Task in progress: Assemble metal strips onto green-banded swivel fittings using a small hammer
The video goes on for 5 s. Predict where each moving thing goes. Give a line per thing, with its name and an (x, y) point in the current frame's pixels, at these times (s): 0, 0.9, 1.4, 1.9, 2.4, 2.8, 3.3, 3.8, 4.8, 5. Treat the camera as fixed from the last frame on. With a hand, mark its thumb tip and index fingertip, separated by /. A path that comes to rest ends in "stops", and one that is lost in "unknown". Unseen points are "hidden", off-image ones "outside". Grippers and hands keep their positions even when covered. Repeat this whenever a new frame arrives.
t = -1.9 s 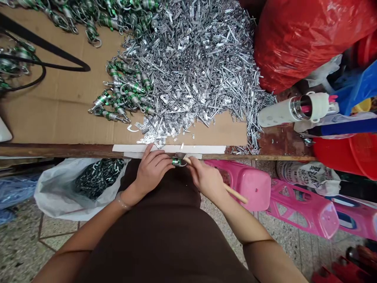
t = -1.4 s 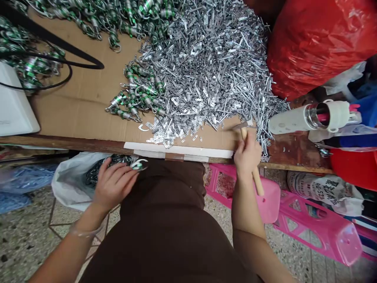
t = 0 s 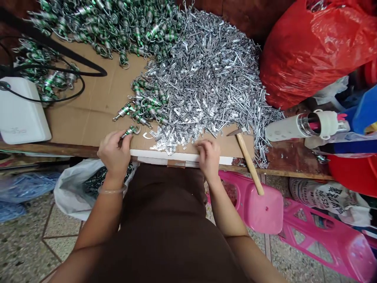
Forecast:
green-banded swivel fitting: (130, 132) (188, 171) (185, 168) (185, 177) (184, 169) stops
left hand: (133, 136)/(129, 131) (184, 171)/(184, 171) (182, 170)/(184, 170) (183, 177)/(184, 176) (181, 170)/(184, 163) (179, 171)/(185, 168) (181, 169)/(185, 168) stops
right hand: (202, 146)/(198, 146) (196, 174)/(192, 173) (192, 171)/(189, 170) (190, 175)/(189, 178) (189, 162)/(189, 163) (187, 161)/(184, 162) (195, 150)/(193, 151) (192, 153)/(189, 155) (197, 159)/(199, 160) (230, 144)/(239, 142)

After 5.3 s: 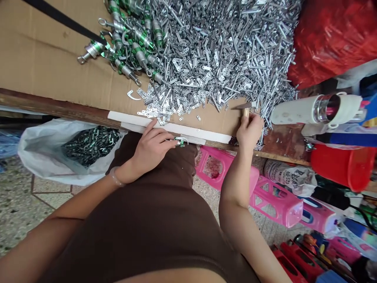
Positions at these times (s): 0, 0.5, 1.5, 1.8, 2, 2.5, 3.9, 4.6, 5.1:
small wooden-handled hammer: (247, 138) (215, 170) (246, 134) stops
right hand: (245, 119)/(245, 118) (193, 149)/(189, 144) (201, 107)/(198, 111) (180, 152)/(176, 149) (185, 153)/(187, 144) (185, 147)/(179, 144) (182, 139)/(175, 138) (180, 146)/(174, 137) (234, 117)/(242, 117)

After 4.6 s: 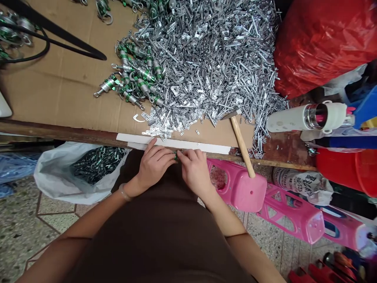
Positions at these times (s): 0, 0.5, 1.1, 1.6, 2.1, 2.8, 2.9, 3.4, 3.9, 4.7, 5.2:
small wooden-handled hammer: (242, 145) (243, 145) (211, 176) (247, 148) (247, 147) (247, 147) (247, 147) (247, 147) (247, 147) (247, 147) (244, 146)
green-banded swivel fitting: (176, 156) (178, 156) (179, 156) (181, 157) (178, 158) (183, 161) (182, 161) (182, 163) (180, 157) stops
left hand: (175, 158)/(175, 158) (176, 159)/(175, 157) (176, 159)/(175, 157) (176, 158)/(178, 157) (174, 162)/(177, 159) (179, 160)/(179, 160) (178, 160)/(178, 160) (179, 163)/(182, 158) (177, 157)/(182, 152) (178, 158)/(178, 157) (177, 157)/(178, 157)
right hand: (182, 160)/(176, 152) (231, 129)/(239, 128) (195, 166)/(191, 157) (238, 128)/(242, 124) (191, 124)/(187, 126) (190, 161)/(188, 158) (190, 162)/(187, 160) (186, 156)/(183, 159) (186, 128)/(188, 129) (183, 152)/(183, 153) (235, 128)/(240, 127)

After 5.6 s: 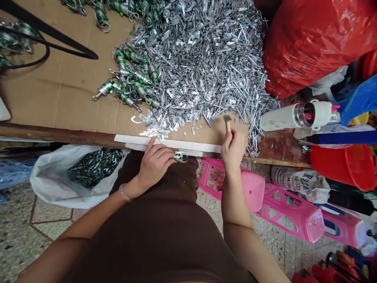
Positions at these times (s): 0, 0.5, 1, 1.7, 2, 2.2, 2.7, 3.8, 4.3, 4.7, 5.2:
small wooden-handled hammer: (231, 146) (209, 174) (233, 146) (238, 150) stops
green-banded swivel fitting: (178, 156) (177, 155) (170, 158) hidden hidden hidden hidden hidden hidden hidden hidden
green-banded swivel fitting: (128, 100) (128, 100) (128, 100) (116, 101) (99, 104) (112, 119) (176, 159) (180, 164) (178, 158) (177, 155) (178, 154)
left hand: (175, 157)/(175, 157) (175, 157)/(175, 156) (166, 160)/(164, 158) (131, 107)/(121, 107) (108, 107)/(98, 102) (120, 123)/(114, 117) (172, 163)/(174, 148) (178, 162)/(177, 164) (174, 163)/(179, 155) (174, 158)/(178, 152) (173, 158)/(177, 152)
right hand: (225, 133)/(223, 133) (191, 163)/(189, 155) (229, 137)/(229, 130) (229, 129)/(232, 125) (230, 128)/(233, 125) (218, 128)/(216, 126) (190, 150)/(189, 151) (186, 160)/(181, 161) (183, 154)/(179, 156) (182, 150)/(180, 151) (184, 151)/(180, 153)

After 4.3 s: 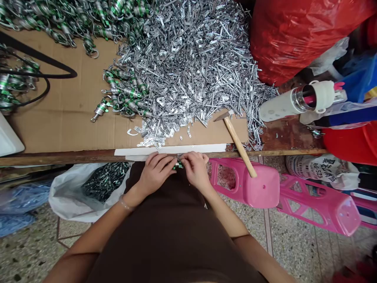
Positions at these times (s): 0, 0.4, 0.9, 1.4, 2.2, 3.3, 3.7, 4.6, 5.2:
right hand: (183, 159)/(179, 162) (181, 155)/(179, 157) (183, 156)/(180, 159) (182, 156)/(179, 158) (182, 156)/(181, 158) (185, 149)/(187, 149) (195, 124)/(193, 124) (201, 113)/(198, 115) (204, 110)/(201, 109)

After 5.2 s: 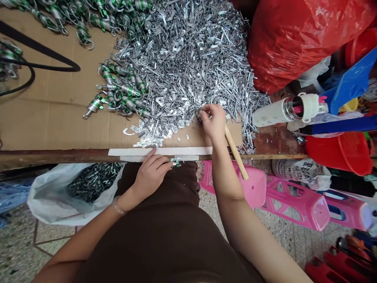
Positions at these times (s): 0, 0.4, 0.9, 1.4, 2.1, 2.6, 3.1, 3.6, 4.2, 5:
small wooden-handled hammer: (234, 148) (234, 148) (234, 148) (234, 148) (234, 148) (217, 171) (207, 180) (237, 147) (233, 148) (233, 148)
right hand: (202, 113)/(199, 112) (179, 159)/(179, 157) (184, 157)/(182, 149) (177, 159)/(175, 161) (191, 146)/(191, 143) (204, 153)/(201, 149) (189, 166)/(185, 159) (222, 126)/(223, 122) (178, 149)/(175, 151) (182, 166)/(181, 163)

